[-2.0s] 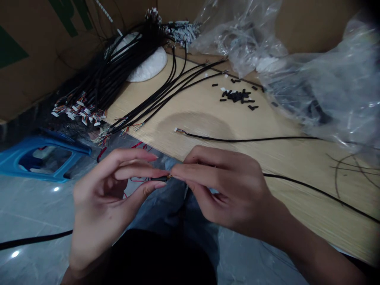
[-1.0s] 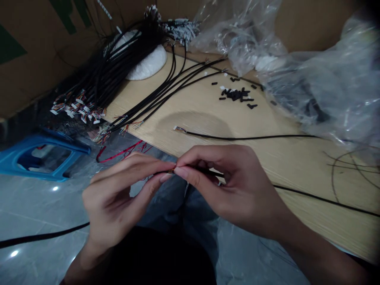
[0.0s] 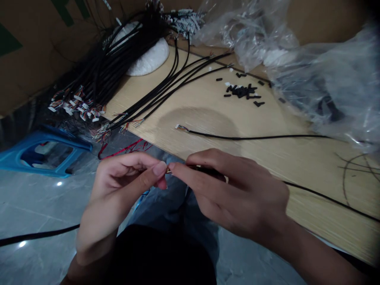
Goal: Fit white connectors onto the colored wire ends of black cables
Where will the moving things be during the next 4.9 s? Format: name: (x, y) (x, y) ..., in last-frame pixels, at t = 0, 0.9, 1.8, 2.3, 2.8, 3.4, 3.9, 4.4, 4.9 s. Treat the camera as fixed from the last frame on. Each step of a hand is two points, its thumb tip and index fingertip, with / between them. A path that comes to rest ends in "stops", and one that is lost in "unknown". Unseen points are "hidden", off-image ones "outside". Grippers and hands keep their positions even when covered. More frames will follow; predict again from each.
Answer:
black cable with colored wire ends: (286, 183) (303, 188) (316, 187) (345, 202) (300, 184) (301, 187) (289, 184) (280, 181) (276, 175)
short black sleeve tube: hidden (162, 170) (164, 174) (165, 176) (171, 171) (171, 174) (177, 171) (189, 171) hidden
left hand: (164, 165)/(167, 172) (166, 170)/(168, 156) (162, 174)/(160, 168) (164, 175)/(164, 171) (166, 173)/(169, 167) (168, 177)/(161, 172) (175, 168)/(178, 162) (176, 170)/(183, 157) (178, 178)/(185, 154)
right hand: (186, 172)/(168, 168) (196, 169)/(172, 172) (201, 169)/(175, 177) (201, 165)/(179, 180) unknown

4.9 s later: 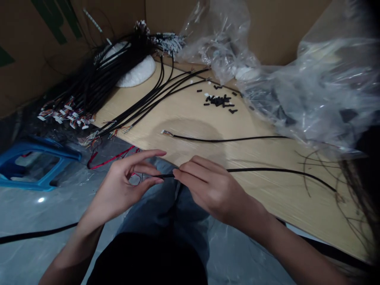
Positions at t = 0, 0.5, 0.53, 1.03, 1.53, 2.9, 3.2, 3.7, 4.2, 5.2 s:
black cable with colored wire ends: (243, 169) (246, 182) (247, 184) (232, 166) (257, 179) (237, 165) stops
small white connector: (207, 95) (207, 95) (207, 95) hidden hidden hidden hidden hidden (201, 106) (156, 194)
left hand: (162, 176)/(166, 154) (158, 173)/(175, 162) (157, 171)/(173, 160) (167, 168)/(180, 152) (179, 165)/(189, 147) unknown
right hand: (183, 178)/(174, 178) (174, 174)/(168, 177) (173, 175)/(168, 176) (182, 171)/(179, 169) (197, 166)/(199, 166) (208, 86)/(210, 84) (204, 90)/(205, 90) (202, 91)/(204, 93) (196, 95)/(197, 92) (141, 210)/(160, 194)

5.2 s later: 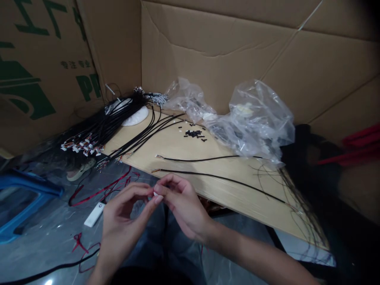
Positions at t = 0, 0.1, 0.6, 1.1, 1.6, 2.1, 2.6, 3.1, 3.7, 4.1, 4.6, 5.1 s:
black cable with colored wire ends: (217, 177) (217, 177) (215, 177) (213, 176) (217, 177) (216, 179) (214, 177) (214, 178) (219, 179) (226, 181) (216, 179) (211, 180)
small white connector: (156, 193) (155, 189) (152, 176) (150, 167) (155, 162) (154, 163) (155, 164) (156, 162) (157, 160) (165, 152) (160, 157) (155, 167)
left hand: (157, 195)/(156, 194) (155, 195)/(156, 194) (143, 172)/(141, 168) (155, 167)/(152, 165) (161, 163)/(160, 158) (159, 163)/(159, 160) (159, 165)/(161, 161) (157, 170)/(163, 162) (160, 162)/(160, 152) (169, 155)/(172, 147) (165, 159)/(167, 158) (159, 168)/(163, 165)
right hand: (153, 187)/(160, 185) (151, 186)/(160, 184) (159, 169)/(156, 169) (160, 162)/(161, 164) (162, 159)/(165, 159) (165, 157)/(166, 156) (163, 158)/(163, 157) (165, 162)/(163, 161) (167, 157)/(168, 158) (172, 155)/(174, 157) (169, 158)/(170, 158) (168, 164)/(163, 165)

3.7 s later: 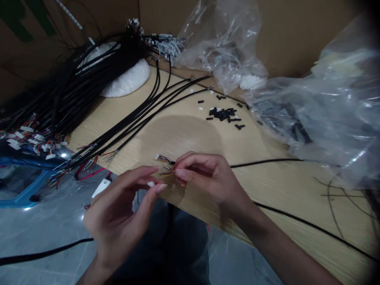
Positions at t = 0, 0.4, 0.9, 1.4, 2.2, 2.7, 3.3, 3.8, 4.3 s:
black cable with colored wire ends: (264, 207) (321, 239) (287, 217) (242, 195) (259, 199) (266, 200) (264, 200) (263, 200) (260, 200)
small white connector: (151, 184) (169, 174) (157, 183) (149, 193) (176, 157) (180, 168) (180, 170) (181, 173) hidden
left hand: (159, 182)/(158, 168) (179, 176)/(186, 164) (168, 183)/(173, 186) (158, 190)/(164, 190) (178, 155)/(178, 156) (188, 160)/(184, 164) (181, 161)/(185, 161) (184, 164)/(188, 163) (186, 166)/(187, 166)
right hand: (173, 174)/(176, 177) (185, 182)/(190, 186) (178, 187)/(180, 186) (175, 187)/(165, 190) (170, 186)/(179, 187) (183, 178)/(187, 184) (186, 178)/(188, 183) (184, 178)/(187, 184) (185, 179)/(188, 187)

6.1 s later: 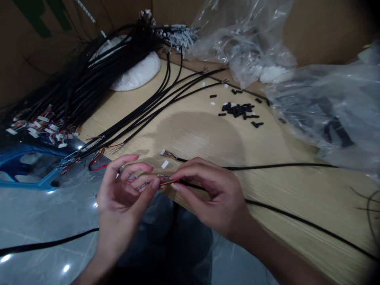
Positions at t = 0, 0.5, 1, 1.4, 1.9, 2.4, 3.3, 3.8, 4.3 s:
black cable with colored wire ends: (261, 205) (268, 208) (268, 209) (271, 210) (274, 212) (276, 216) (276, 221) (273, 220) (270, 216)
small white connector: (164, 165) (166, 162) (169, 160) (172, 161) (175, 159) (176, 159) (172, 162) (173, 160) (169, 164)
left hand: (158, 180)/(138, 157) (169, 187)/(140, 161) (169, 184)/(135, 160) (175, 182)/(149, 158) (175, 181)/(149, 167) (174, 182)/(146, 183) (177, 182)/(149, 192) (173, 188)/(148, 187) (172, 185)/(148, 180)
right hand: (176, 181)/(171, 180) (178, 178)/(174, 178) (178, 177)/(176, 179) (181, 175)/(180, 179) (182, 175)/(180, 177) (183, 176)/(183, 174) (176, 185)/(185, 176) (173, 188)/(185, 176) (177, 180)/(179, 182)

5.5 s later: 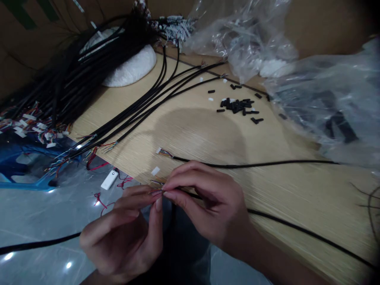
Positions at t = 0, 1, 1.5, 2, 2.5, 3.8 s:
black cable with colored wire ends: (261, 214) (254, 211) hidden hidden hidden hidden
left hand: (161, 200)/(139, 213) (160, 198)/(134, 194) unknown

